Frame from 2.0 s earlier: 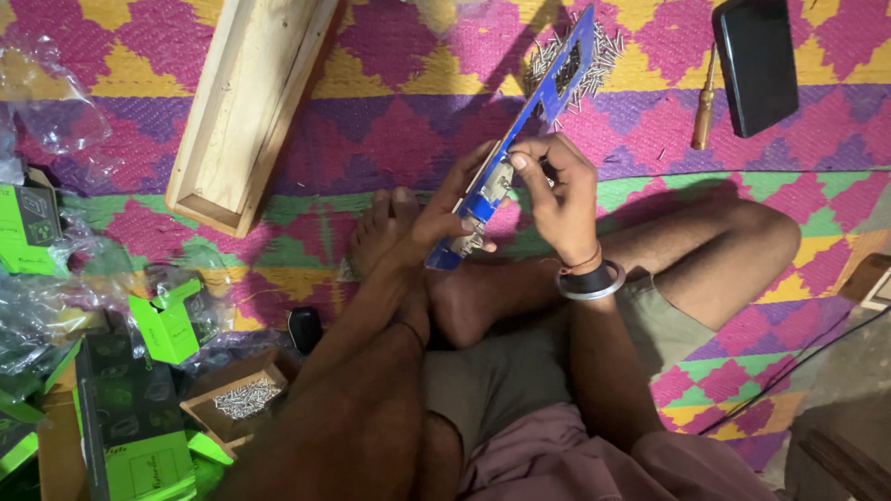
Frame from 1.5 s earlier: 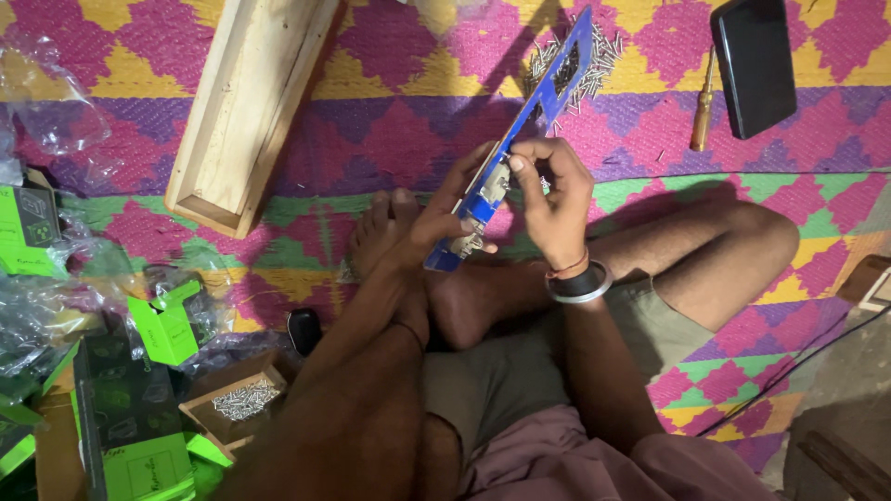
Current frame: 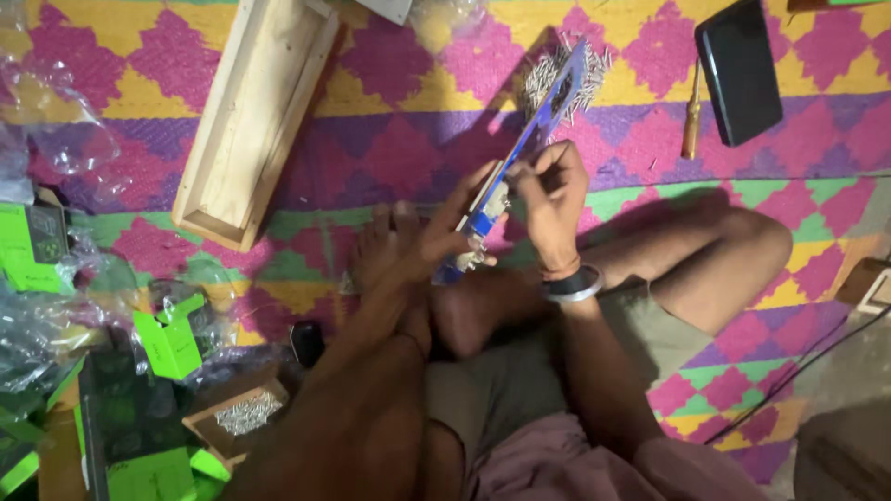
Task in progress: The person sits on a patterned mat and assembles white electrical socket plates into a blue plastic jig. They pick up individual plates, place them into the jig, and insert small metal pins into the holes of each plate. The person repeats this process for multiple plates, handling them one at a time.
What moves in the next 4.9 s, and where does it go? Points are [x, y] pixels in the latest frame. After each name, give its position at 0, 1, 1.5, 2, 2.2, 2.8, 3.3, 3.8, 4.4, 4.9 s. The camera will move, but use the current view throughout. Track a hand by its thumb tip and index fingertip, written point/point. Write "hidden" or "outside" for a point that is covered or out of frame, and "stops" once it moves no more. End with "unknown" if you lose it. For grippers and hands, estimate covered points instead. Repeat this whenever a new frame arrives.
blue plastic jig panel with four openings: [515, 156] [524, 136] [518, 132] [483, 113] [486, 113] [494, 109] [497, 113] [501, 116] [500, 116] [494, 109]
left hand: [473, 250]/[491, 165] [417, 197]/[470, 180] [414, 199]/[466, 184] [395, 187]/[442, 170] [397, 189]/[441, 168] [409, 188]/[440, 156] [422, 192]/[444, 151] [430, 197]/[452, 153] [427, 197]/[449, 152] [419, 190]/[441, 149]
right hand: [520, 169]/[539, 170] [566, 136]/[560, 145] [573, 134]/[562, 142] [569, 179]/[572, 165] [561, 166]/[563, 154] [564, 164]/[567, 156] [505, 178]/[497, 177] [501, 178]/[496, 179] [494, 176]/[502, 181] [500, 179]/[505, 179]

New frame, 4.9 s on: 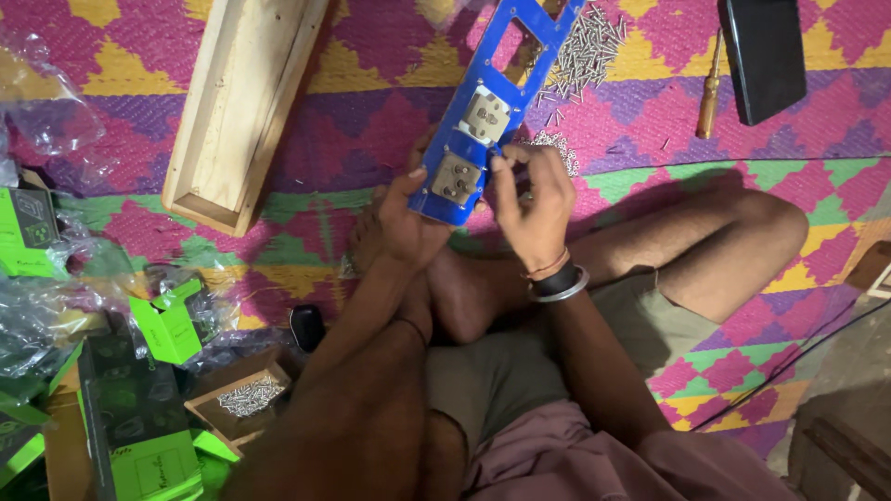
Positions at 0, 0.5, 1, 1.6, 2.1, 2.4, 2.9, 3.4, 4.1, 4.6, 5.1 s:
blue plastic jig panel with four openings: [498, 84] [484, 75] [477, 74] [457, 70] [486, 82] [522, 101] [530, 106] [518, 110] [516, 110] [520, 111] [524, 110]
left hand: [419, 171]/[442, 127] [399, 160]/[448, 139] [391, 156]/[436, 139] [380, 163]/[423, 136] [410, 167]/[435, 134] [443, 180]/[468, 137] [452, 184]/[473, 141] [450, 210]/[444, 167] [466, 208]/[464, 155] [455, 200]/[460, 155] [461, 175]/[478, 136]
right hand: [504, 160]/[510, 160] [506, 179]/[496, 164] [480, 197]/[486, 152] [522, 146]/[528, 136] [519, 137]/[524, 134] [507, 156]/[510, 142] [502, 157]/[503, 147] [497, 144]/[498, 131] [488, 150]/[493, 131] [494, 139]/[502, 129] [502, 137]/[522, 130]

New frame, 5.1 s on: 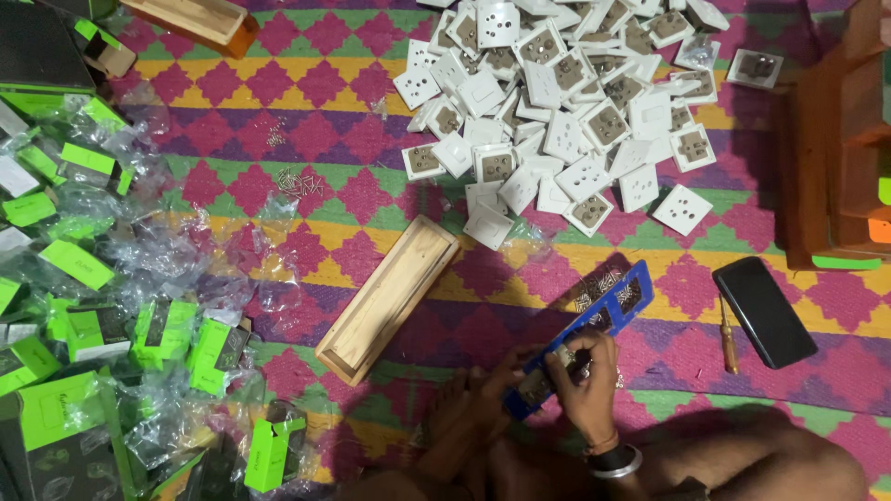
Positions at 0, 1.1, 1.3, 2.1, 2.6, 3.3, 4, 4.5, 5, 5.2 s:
blue plastic jig panel with four openings: [578, 334] [583, 339] [586, 345] [587, 346] [588, 334] [506, 315] [473, 356] [507, 332] [537, 345] [514, 326]
white square switch plate: [649, 113] [649, 113] [649, 113] [649, 113] [649, 113] [649, 113] [648, 111] [587, 319] [561, 339] [536, 315]
left hand: [523, 377]/[540, 350] [533, 389]/[547, 361] [533, 387]/[548, 361] [543, 367]/[563, 339] [532, 394]/[557, 367] [484, 367]/[448, 300] [474, 395]/[422, 341] [490, 382]/[453, 313] [511, 385]/[484, 314] [495, 370]/[460, 308]
right hand: [559, 351]/[575, 348] [558, 355]/[583, 353] [562, 354]/[584, 353] [565, 357]/[583, 358] [650, 326]/[637, 343] [625, 314]/[607, 315] [626, 105]/[674, 84] [605, 333]/[604, 318] [584, 357]/[602, 349] [617, 348]/[627, 346]

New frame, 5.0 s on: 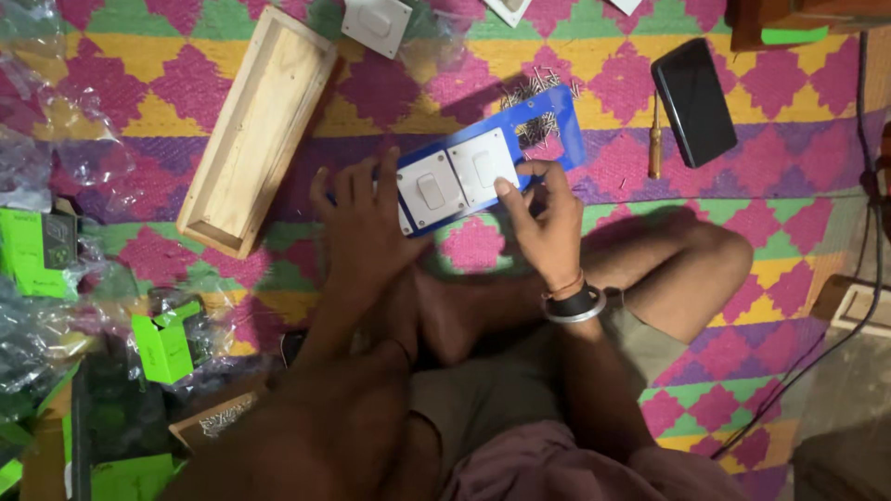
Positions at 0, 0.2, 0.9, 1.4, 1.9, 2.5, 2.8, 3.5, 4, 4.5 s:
blue plastic jig panel with four openings: [457, 178] [429, 159] [474, 151] [472, 152] [467, 162] [470, 168] [473, 168] [471, 165] [461, 157] [452, 156]
white square switch plate: [483, 167] [453, 143] [495, 138] [493, 139] [491, 150] [493, 155] [497, 154] [494, 152] [483, 139] [473, 141]
left hand: [433, 226]/[390, 149] [414, 212]/[360, 145] [465, 196]/[411, 129] [465, 195]/[410, 129] [452, 202]/[402, 141] [452, 207]/[409, 147] [452, 209]/[411, 148] [451, 210]/[408, 146] [447, 204]/[397, 145] [440, 204]/[394, 141]
right hand: [509, 183]/[528, 172] [544, 169]/[554, 165] [511, 167]/[531, 144] [523, 154]/[537, 140] [563, 177]/[561, 171] [532, 175]/[527, 170] [531, 169]/[533, 162] [539, 157]/[558, 159] [521, 155]/[533, 144] [534, 146]/[538, 148]

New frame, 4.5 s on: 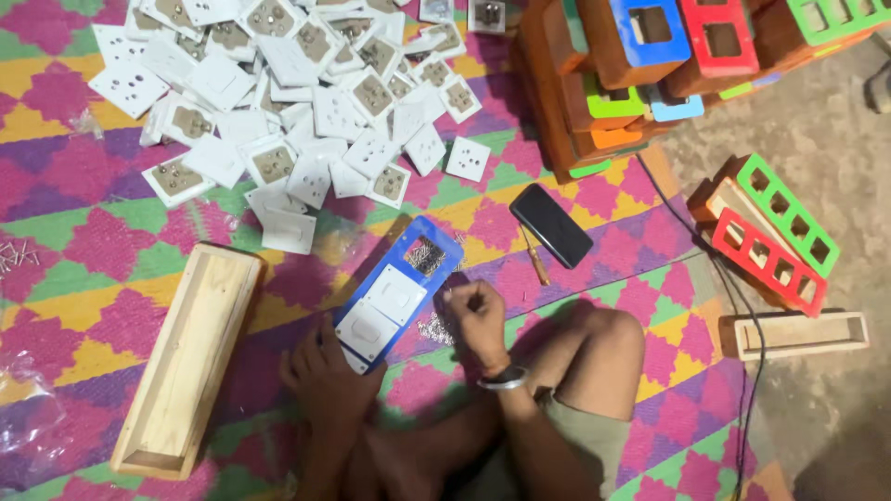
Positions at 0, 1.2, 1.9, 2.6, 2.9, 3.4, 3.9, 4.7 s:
blue plastic jig panel with four openings: [381, 312] [400, 308] [402, 306] [386, 313] [381, 309] [393, 313] [419, 319] [419, 315]
white square switch plate: [395, 295] [415, 291] [418, 290] [400, 291] [395, 292] [409, 295] [436, 305] [436, 300]
left hand: [382, 356]/[326, 314] [400, 357]/[340, 311] [399, 358]/[343, 312] [390, 359]/[328, 313] [382, 359]/[327, 315] [388, 359]/[338, 313] [401, 358]/[361, 309] [409, 367]/[357, 312]
right hand: [446, 286]/[450, 286] [436, 326]/[431, 317] [423, 319]/[439, 311] [438, 287]/[441, 277] [446, 275]/[448, 263] [480, 276]/[480, 271] [464, 277]/[462, 276] [459, 261]/[478, 254]

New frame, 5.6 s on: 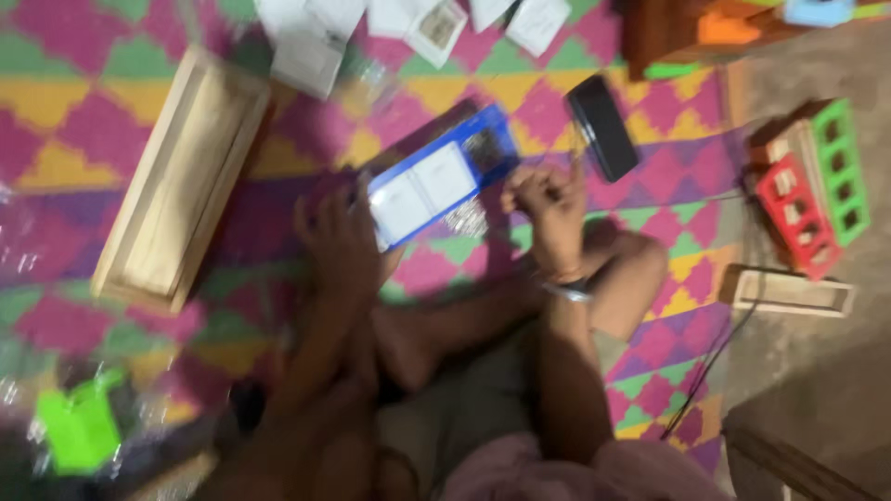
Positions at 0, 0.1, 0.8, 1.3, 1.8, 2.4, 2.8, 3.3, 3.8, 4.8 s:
blue plastic jig panel with four openings: [422, 191] [428, 194] [427, 200] [437, 206] [425, 209] [424, 207] [435, 212] [386, 235] [377, 242] [386, 243]
white square switch plate: [444, 177] [449, 180] [445, 191] [459, 190] [448, 195] [443, 194] [449, 196] [396, 210] [386, 218] [396, 219]
left hand: [401, 245]/[359, 177] [403, 246]/[366, 177] [394, 236]/[375, 182] [420, 253]/[379, 184] [421, 259]/[456, 194] [425, 257]/[472, 203] [426, 262]/[472, 200] [355, 261]/[409, 224] [344, 260]/[400, 232] [356, 262]/[408, 238]
right hand: [517, 177]/[521, 170] [498, 177]/[496, 171] [429, 181]/[443, 160] [516, 170]/[494, 176] [503, 167]/[479, 175] [501, 173]/[476, 174] [505, 165]/[477, 162] [500, 178]/[491, 174] [462, 203]/[462, 191] [456, 207]/[456, 202]

